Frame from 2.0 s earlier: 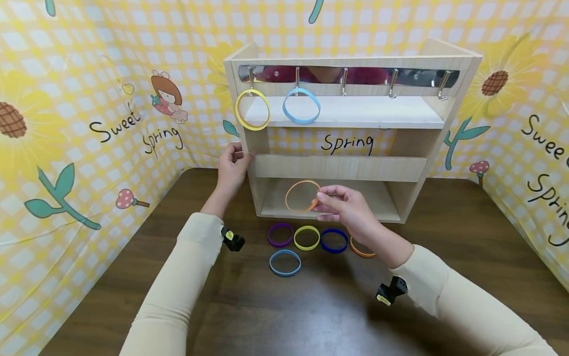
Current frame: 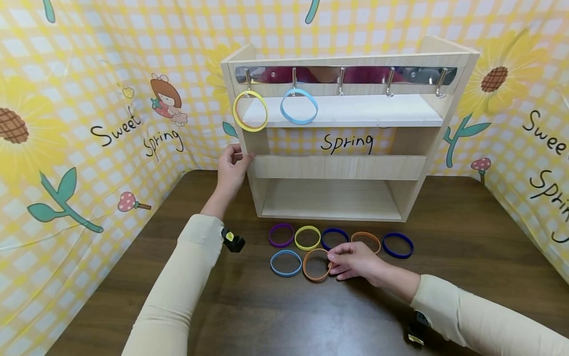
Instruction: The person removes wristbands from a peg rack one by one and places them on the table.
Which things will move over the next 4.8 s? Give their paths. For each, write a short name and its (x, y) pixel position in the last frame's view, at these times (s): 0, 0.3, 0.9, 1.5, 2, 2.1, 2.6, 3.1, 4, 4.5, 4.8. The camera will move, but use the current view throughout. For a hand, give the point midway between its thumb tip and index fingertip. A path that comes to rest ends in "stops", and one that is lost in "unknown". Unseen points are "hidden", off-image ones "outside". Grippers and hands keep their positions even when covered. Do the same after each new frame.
right hand: (318, 255) (317, 257) (318, 257) (319, 256) (319, 237) (319, 231) (317, 194) (316, 160) (308, 120) (302, 116) (299, 118)

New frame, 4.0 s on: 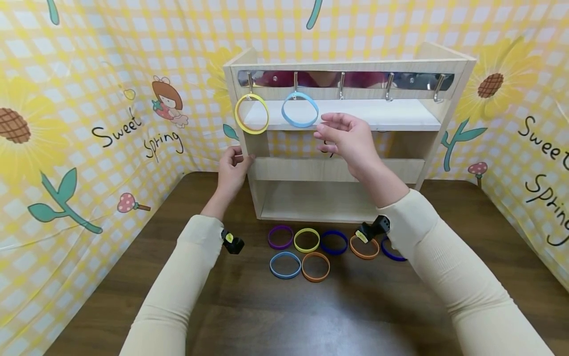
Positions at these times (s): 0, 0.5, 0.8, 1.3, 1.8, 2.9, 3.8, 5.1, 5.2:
light blue wristband: (300, 111) (299, 111) (297, 111) (297, 112) (295, 111) (302, 123) (318, 179) (333, 229) (335, 233)
right hand: (309, 123) (303, 119) (300, 121) (300, 119) (301, 113) (312, 124) (322, 170) (333, 219) (336, 222)

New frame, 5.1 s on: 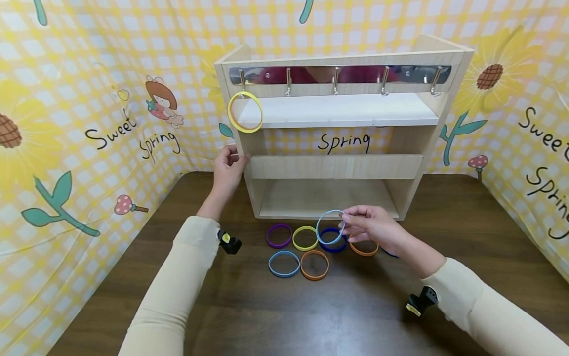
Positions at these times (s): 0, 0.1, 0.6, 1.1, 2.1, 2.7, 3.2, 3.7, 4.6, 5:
light blue wristband: (331, 227) (332, 231) (339, 247) (343, 260) (345, 268) stops
right hand: (331, 217) (333, 220) (340, 234) (341, 247) (342, 258) (343, 259) (344, 259) (344, 248) (311, 192) (285, 161)

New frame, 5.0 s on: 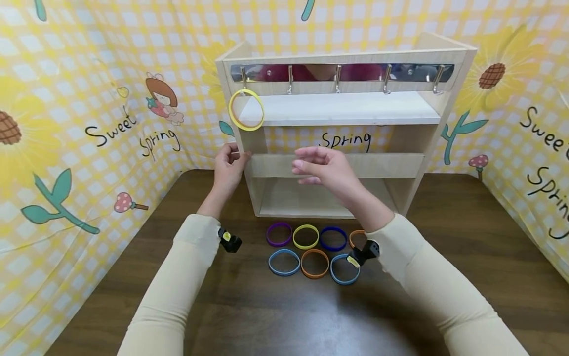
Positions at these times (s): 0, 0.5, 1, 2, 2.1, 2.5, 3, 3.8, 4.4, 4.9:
yellow wristband: (246, 110) (246, 110) (246, 110) (248, 109) (247, 109) (245, 108) (248, 101) (286, 142) (319, 179) (346, 192)
right hand: (286, 160) (261, 141) (251, 131) (248, 124) (247, 123) (247, 119) (251, 115) (289, 150) (323, 180) (347, 190)

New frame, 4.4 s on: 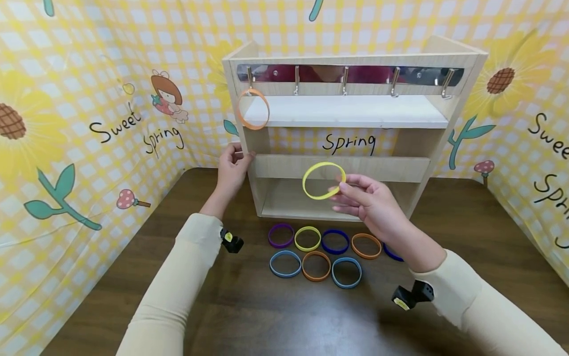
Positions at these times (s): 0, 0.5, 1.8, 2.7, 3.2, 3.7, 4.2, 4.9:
yellow wristband: (324, 181) (351, 194) (380, 249) (383, 276) (382, 276) (381, 276) (381, 275) (379, 279)
right hand: (328, 182) (352, 193) (379, 241) (382, 264) (380, 267) (378, 267) (378, 267) (379, 251)

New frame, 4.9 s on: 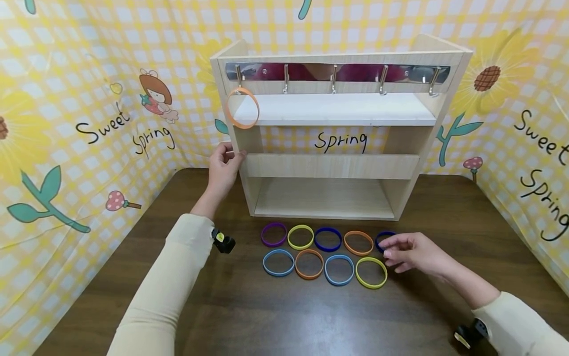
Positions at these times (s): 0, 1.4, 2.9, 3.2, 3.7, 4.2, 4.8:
orange wristband: (243, 108) (243, 108) (243, 108) (239, 109) (241, 107) (250, 97) (254, 106)
right hand: (371, 249) (303, 176) (236, 130) (237, 125) (239, 120) (240, 116) (248, 123)

